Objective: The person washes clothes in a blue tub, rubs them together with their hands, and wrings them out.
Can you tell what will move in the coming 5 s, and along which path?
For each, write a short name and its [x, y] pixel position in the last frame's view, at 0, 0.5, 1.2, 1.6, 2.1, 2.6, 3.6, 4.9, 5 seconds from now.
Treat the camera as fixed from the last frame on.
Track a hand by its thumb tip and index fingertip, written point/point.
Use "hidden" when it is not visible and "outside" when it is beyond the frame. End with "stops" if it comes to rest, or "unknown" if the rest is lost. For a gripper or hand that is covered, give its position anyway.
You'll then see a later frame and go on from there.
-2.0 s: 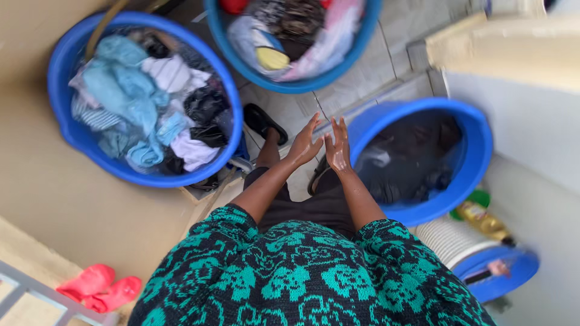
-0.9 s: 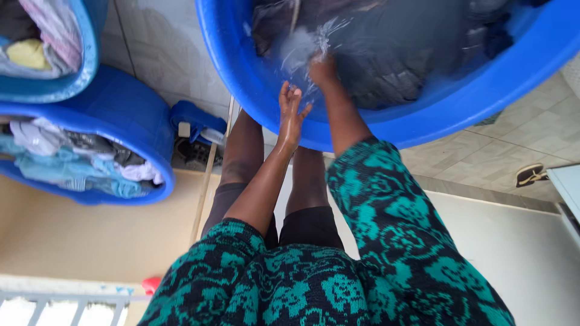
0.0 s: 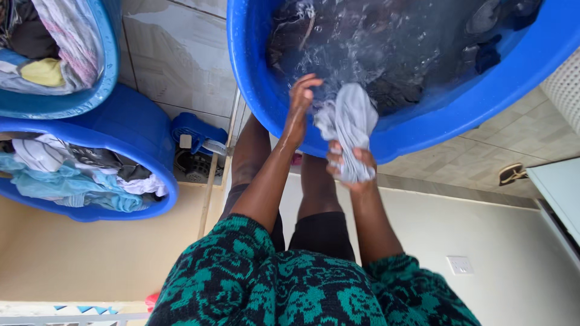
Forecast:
light grey cloth: [349, 131] [359, 130] [199, 159] [111, 140] stops
dark grey garment with white drawstring: [396, 91] [396, 91] [396, 91] [380, 101] [355, 133] [352, 82] [492, 298] outside outside
left hand: [318, 101]/[326, 83] [358, 89]/[358, 98] [317, 98]/[342, 83] [309, 100]/[329, 88] [344, 86]/[345, 87] [354, 111]/[348, 111] [418, 211]/[398, 181] outside outside
right hand: [359, 150]/[340, 141] [355, 138]/[338, 134] [258, 227]/[247, 172] [365, 97]/[380, 70] [335, 181]/[344, 172] [372, 79]/[378, 74] outside outside [529, 321]/[560, 288]

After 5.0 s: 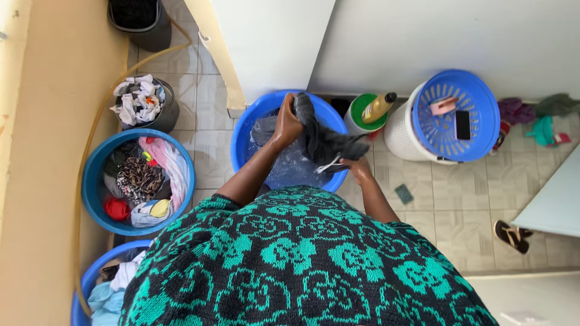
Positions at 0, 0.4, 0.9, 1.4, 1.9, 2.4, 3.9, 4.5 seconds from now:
dark grey garment with white drawstring: [324, 138] [336, 95] [324, 87] [306, 129] [329, 99] [311, 95] [345, 84] [328, 73]
maroon-brown garment: hidden hidden hidden [274, 44] outside hidden hidden hidden
left hand: [310, 107]/[303, 101] [351, 108]/[336, 70] [329, 19]/[358, 26] [327, 71]/[313, 83] [320, 127]/[297, 102] [315, 127]/[316, 111] [333, 128]/[319, 98] [335, 109]/[316, 80]
right hand: [337, 157]/[341, 147] [300, 120]/[305, 96] [335, 108]/[297, 85] [293, 112]/[294, 104] [316, 101]/[317, 99] [301, 123]/[300, 113] [324, 126]/[322, 100] [349, 120]/[333, 95]

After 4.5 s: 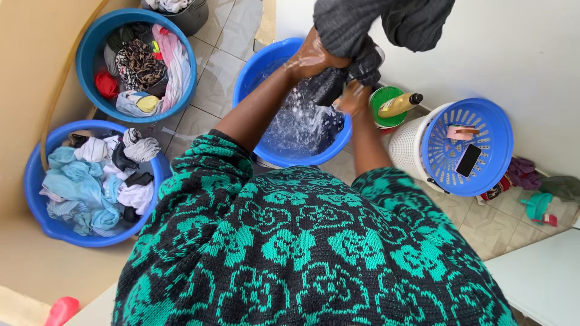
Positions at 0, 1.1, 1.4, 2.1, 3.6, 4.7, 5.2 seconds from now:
dark grey garment with white drawstring: [362, 32] [255, 101] [150, 139] [94, 164] stops
maroon-brown garment: hidden hidden hidden hidden [271, 114] [307, 106] [335, 71]
left hand: [349, 65]/[344, 24] [213, 115]/[198, 114] [129, 136]/[95, 149] [222, 128]/[217, 127] [279, 131]/[279, 130] [307, 133]/[303, 97] [320, 70]/[320, 33]
right hand: [354, 73]/[352, 41] [233, 111]/[220, 124] [136, 135]/[139, 148] [270, 140]/[270, 138] [294, 139]/[296, 132] [296, 107]/[305, 94] [370, 100]/[394, 58]

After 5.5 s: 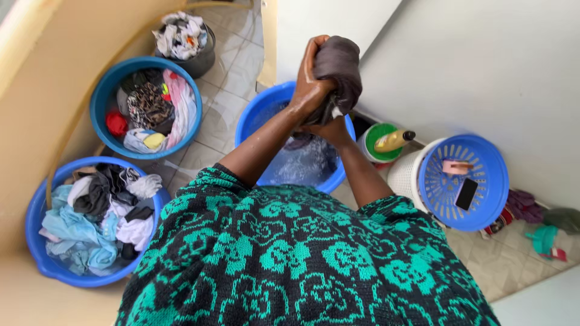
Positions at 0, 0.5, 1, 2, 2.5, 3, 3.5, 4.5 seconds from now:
maroon-brown garment: [335, 77] [315, 91] [307, 114] [315, 85] [347, 25] [342, 70] [351, 100] [361, 97]
left hand: [339, 88]/[333, 50] [312, 12]/[354, 21] [330, 63]/[330, 66] [315, 118]/[313, 89] [321, 85]/[337, 45] [333, 76]/[332, 52] [319, 142]/[293, 99] [325, 94]/[329, 69]
right hand: [301, 130]/[319, 93] [320, 93]/[313, 62] [292, 102]/[300, 86] [295, 104]/[309, 73] [319, 75]/[314, 41] [299, 95]/[309, 79] [308, 109]/[314, 95] [294, 107]/[299, 96]

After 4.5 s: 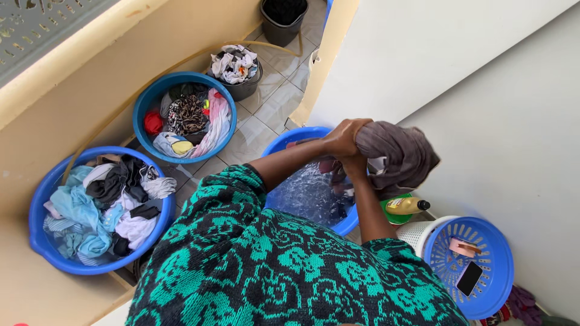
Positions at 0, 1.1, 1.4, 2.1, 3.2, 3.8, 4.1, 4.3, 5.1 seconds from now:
maroon-brown garment: [390, 156] [357, 171] [349, 196] [204, 197] [124, 201] stops
navy and grey garment: hidden hidden hidden hidden [333, 181] [339, 206] [305, 188] [298, 192] [291, 199]
left hand: [365, 148]/[373, 127] [334, 109]/[359, 116] [338, 160]/[337, 169] [147, 187]/[159, 188] [278, 194]/[277, 194] [284, 213]/[285, 217] [283, 200]/[280, 201] [289, 203]/[286, 203] [281, 206]/[275, 200]
right hand: [329, 151]/[336, 142] [335, 171]/[342, 156] [313, 202]/[310, 186] [155, 213]/[154, 211] [318, 213]/[317, 210] [312, 198]/[324, 192] [291, 205]/[297, 207] [278, 208]/[285, 208] [293, 208]/[302, 204]

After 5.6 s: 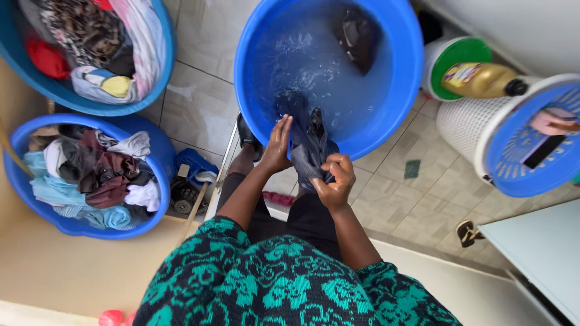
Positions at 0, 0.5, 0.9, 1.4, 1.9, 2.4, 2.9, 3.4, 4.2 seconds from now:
navy and grey garment: [308, 140] [382, 242] [432, 230] [394, 210] [408, 305] [445, 274] [340, 166] [370, 185] [377, 192]
left hand: [299, 160]/[290, 118] [372, 262]/[392, 221] [364, 256]/[349, 205] [367, 203]/[360, 169] [298, 224]/[330, 128] [324, 136]/[328, 110] [353, 196]/[353, 179] [397, 266]/[451, 270] [502, 254]/[509, 205]
right hand: [314, 176]/[325, 170] [410, 298]/[424, 301] outside outside outside outside [342, 179]/[362, 164] [295, 181]/[346, 144] [410, 257]/[373, 164]

